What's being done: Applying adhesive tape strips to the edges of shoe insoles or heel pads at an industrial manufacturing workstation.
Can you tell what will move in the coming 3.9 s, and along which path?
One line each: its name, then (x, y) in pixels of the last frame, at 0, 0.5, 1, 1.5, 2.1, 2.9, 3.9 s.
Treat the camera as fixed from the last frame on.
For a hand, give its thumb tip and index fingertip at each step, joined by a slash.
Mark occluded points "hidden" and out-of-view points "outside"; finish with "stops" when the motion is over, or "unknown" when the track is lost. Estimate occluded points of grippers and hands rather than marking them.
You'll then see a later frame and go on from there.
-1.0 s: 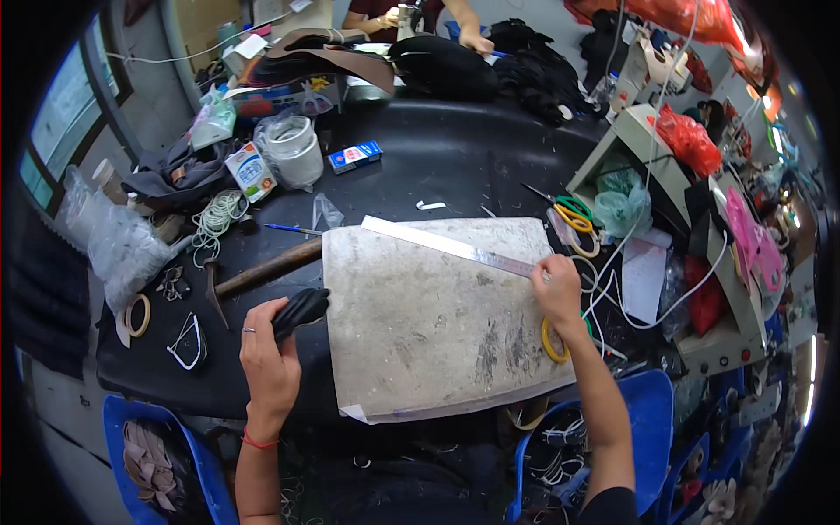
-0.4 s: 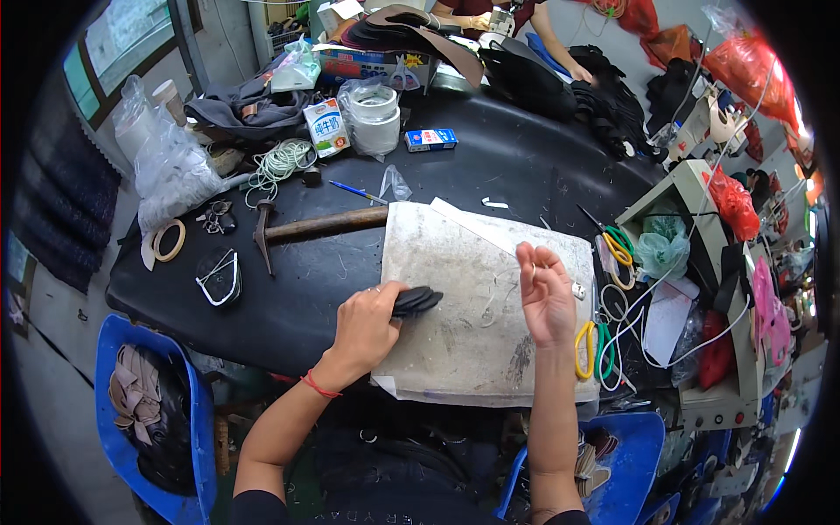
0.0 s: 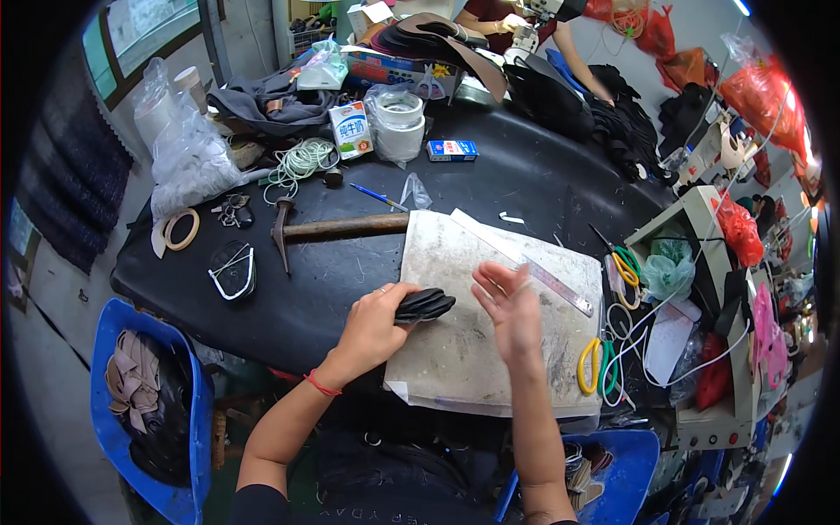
stack of black heel pads: (423, 306) (454, 350) (423, 334) (439, 335) (437, 332) (248, 271) hidden
white rubber band: (507, 289) (451, 296) (481, 312) (437, 344) (440, 339) hidden hidden
left hand: (412, 317)/(419, 294) (449, 352)/(463, 326) (431, 347)/(439, 335) (435, 348)/(422, 320) (424, 305)/(441, 307) (238, 264)/(212, 244) (469, 430)/(487, 397)
right hand: (517, 268)/(479, 268) (479, 290)/(442, 280) (509, 302)/(471, 295) (433, 354)/(454, 304) (476, 291)/(457, 313) (354, 316)/(366, 300) (555, 524)/outside

